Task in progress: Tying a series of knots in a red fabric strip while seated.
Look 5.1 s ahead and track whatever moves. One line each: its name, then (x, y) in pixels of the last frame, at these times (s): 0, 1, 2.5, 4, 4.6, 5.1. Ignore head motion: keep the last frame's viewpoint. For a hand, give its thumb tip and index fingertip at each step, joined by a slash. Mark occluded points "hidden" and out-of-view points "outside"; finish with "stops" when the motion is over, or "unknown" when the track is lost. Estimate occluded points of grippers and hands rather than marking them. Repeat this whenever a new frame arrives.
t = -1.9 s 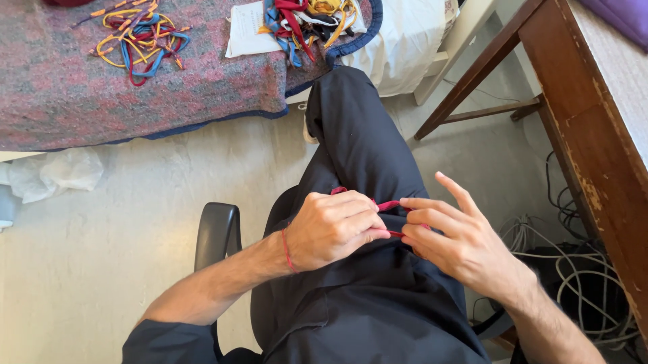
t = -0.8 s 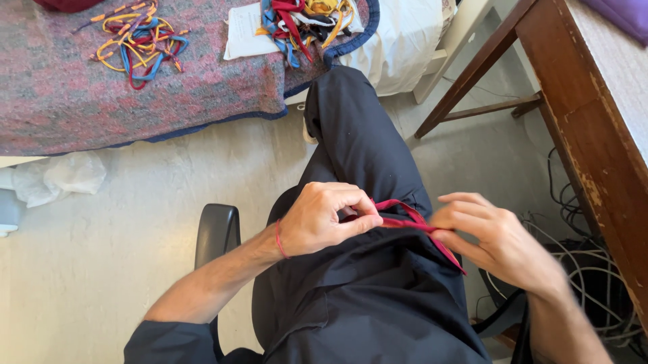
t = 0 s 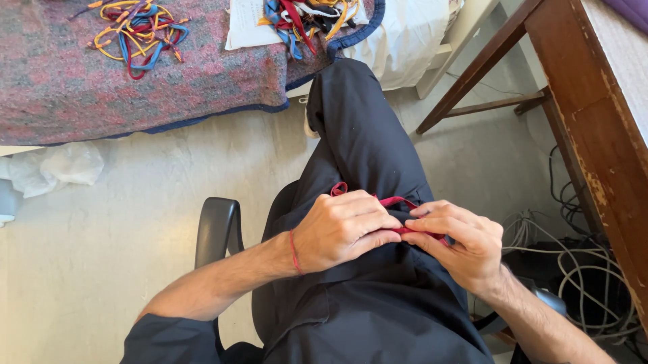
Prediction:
red fabric strip: (401, 231) (404, 245) (398, 220) (414, 207) (414, 234) (414, 237)
left hand: (400, 227)/(396, 226) (397, 236)/(375, 230) (364, 200)/(337, 218) (377, 202)/(365, 218) (410, 233)/(398, 229) (404, 241)/(394, 246)
right hand: (402, 234)/(407, 225) (406, 253)/(403, 251) (461, 246)/(453, 214) (482, 233)/(480, 225) (427, 253)/(417, 217) (419, 245)/(418, 235)

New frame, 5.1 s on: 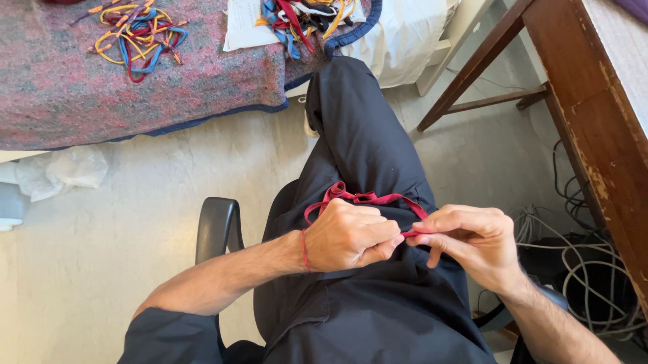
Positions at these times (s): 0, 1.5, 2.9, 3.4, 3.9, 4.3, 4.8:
red fabric strip: (408, 234) (405, 224) (394, 217) (393, 229) (376, 223) (387, 214) (391, 227)
left hand: (398, 238)/(389, 243) (390, 231)/(394, 221) (385, 215)/(385, 211) (387, 224)/(388, 228) (386, 231)/(384, 197) (376, 213)/(375, 211) (384, 223)/(384, 223)
right hand: (414, 242)/(412, 232) (437, 233)/(440, 219) (413, 228)/(403, 222) (401, 236)/(395, 219) (395, 232)/(386, 223) (407, 222)/(399, 214) (397, 235)/(391, 225)

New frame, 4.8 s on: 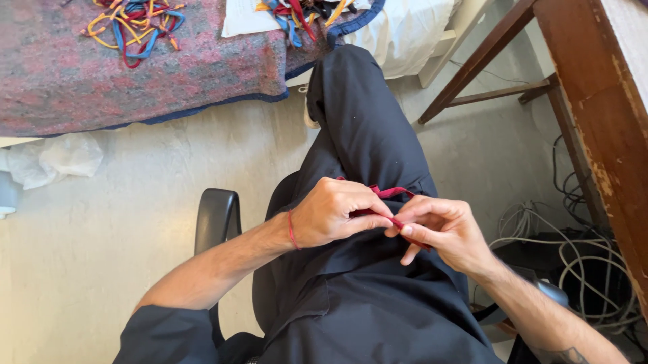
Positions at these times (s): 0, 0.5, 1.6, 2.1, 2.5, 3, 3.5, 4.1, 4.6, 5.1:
red fabric strip: (396, 222) (395, 224) (399, 214) (397, 213) (402, 204) (404, 201) (397, 192) (395, 179) (387, 172) (398, 186)
left hand: (389, 219)/(389, 219) (391, 228)/(392, 213) (394, 213)/(393, 218) (383, 209)/(370, 212) (374, 207)/(363, 203) (372, 204)/(364, 205) (356, 189)/(350, 192) (333, 168)/(326, 172) (320, 155)/(312, 159) (356, 184)/(352, 187)
right hand: (401, 231)/(395, 220) (396, 230)/(382, 217) (402, 220)/(393, 203) (416, 218)/(411, 220) (456, 217)/(462, 208) (496, 221)/(498, 209) (524, 215)/(526, 204) (568, 227)/(562, 196) (568, 235)/(559, 212) (540, 210)/(523, 198)

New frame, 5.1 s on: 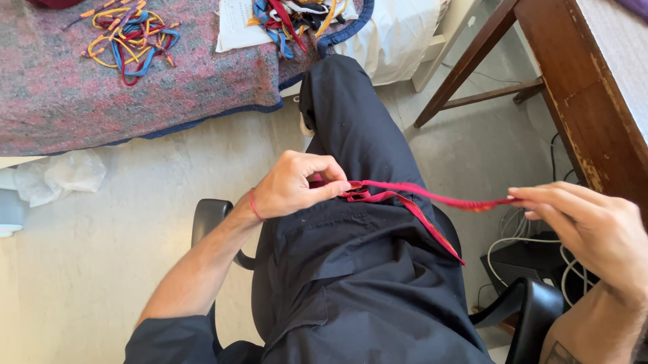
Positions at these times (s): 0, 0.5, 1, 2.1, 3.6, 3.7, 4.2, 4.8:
red fabric strip: (390, 187) (401, 209) (393, 214) (392, 231) (393, 233) (393, 236) (388, 240) (391, 219)
left hand: (348, 186)/(344, 189) (378, 215)/(384, 205) (382, 216)/(380, 210) (381, 227)/(380, 228) (385, 228)/(385, 228) (388, 232)/(387, 232) (385, 245)/(374, 206) (382, 218)/(381, 217)
right hand: (531, 205)/(514, 194) (456, 226)/(445, 182) (412, 222)/(407, 215) (404, 239)/(394, 231) (397, 237)/(386, 220) (394, 237)/(383, 217) (389, 249)/(383, 237) (403, 221)/(395, 213)

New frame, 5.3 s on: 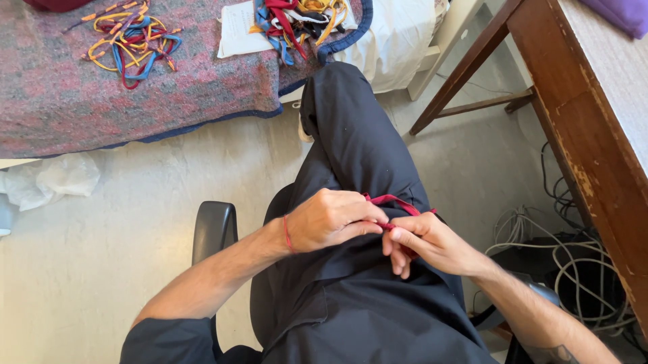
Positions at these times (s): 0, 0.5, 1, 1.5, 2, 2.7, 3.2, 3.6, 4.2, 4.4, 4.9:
red fabric strip: (386, 225) (389, 236) (395, 226) (395, 216) (386, 200) (339, 195) (388, 225) (385, 228) (360, 179) (360, 177) (419, 213)
left hand: (385, 227)/(386, 223) (380, 232)/(366, 231) (375, 228)/(356, 222) (355, 198)/(339, 213) (327, 180)/(322, 188) (286, 154)/(284, 155) (380, 227)/(369, 219) (376, 219)/(370, 221) (319, 170)/(307, 184) (311, 166)/(302, 174) (413, 214)/(429, 199)
right hand: (390, 232)/(386, 255) (402, 239)/(411, 253) (437, 234)/(453, 242) (500, 235)/(519, 257) (527, 237)/(528, 253) (620, 207)/(593, 188) (389, 262)/(388, 192) (382, 244)/(371, 225) (452, 200)/(432, 195) (471, 195)/(462, 180) (421, 225)/(428, 210)

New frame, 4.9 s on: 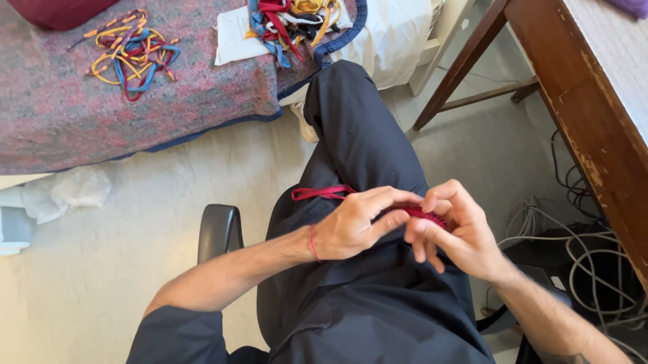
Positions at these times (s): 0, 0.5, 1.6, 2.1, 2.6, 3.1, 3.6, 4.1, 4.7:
red fabric strip: (415, 211) (412, 227) (398, 262) (400, 267) (414, 249) (409, 249) (411, 245) (413, 244) (411, 251)
left hand: (408, 213)/(424, 196) (404, 230)/(397, 224) (395, 239)/(349, 251) (396, 243)/(348, 249) (413, 251)/(402, 253) (401, 254)/(392, 260) (398, 246)/(382, 257) (403, 246)/(387, 256) (402, 248)/(385, 262)
right hand: (418, 224)/(425, 207) (413, 233)/(416, 219) (411, 274)/(421, 273) (428, 286)/(433, 280) (410, 267)/(411, 251) (418, 250)/(414, 248) (440, 224)/(420, 216) (428, 242)/(425, 236) (421, 254)/(426, 248)

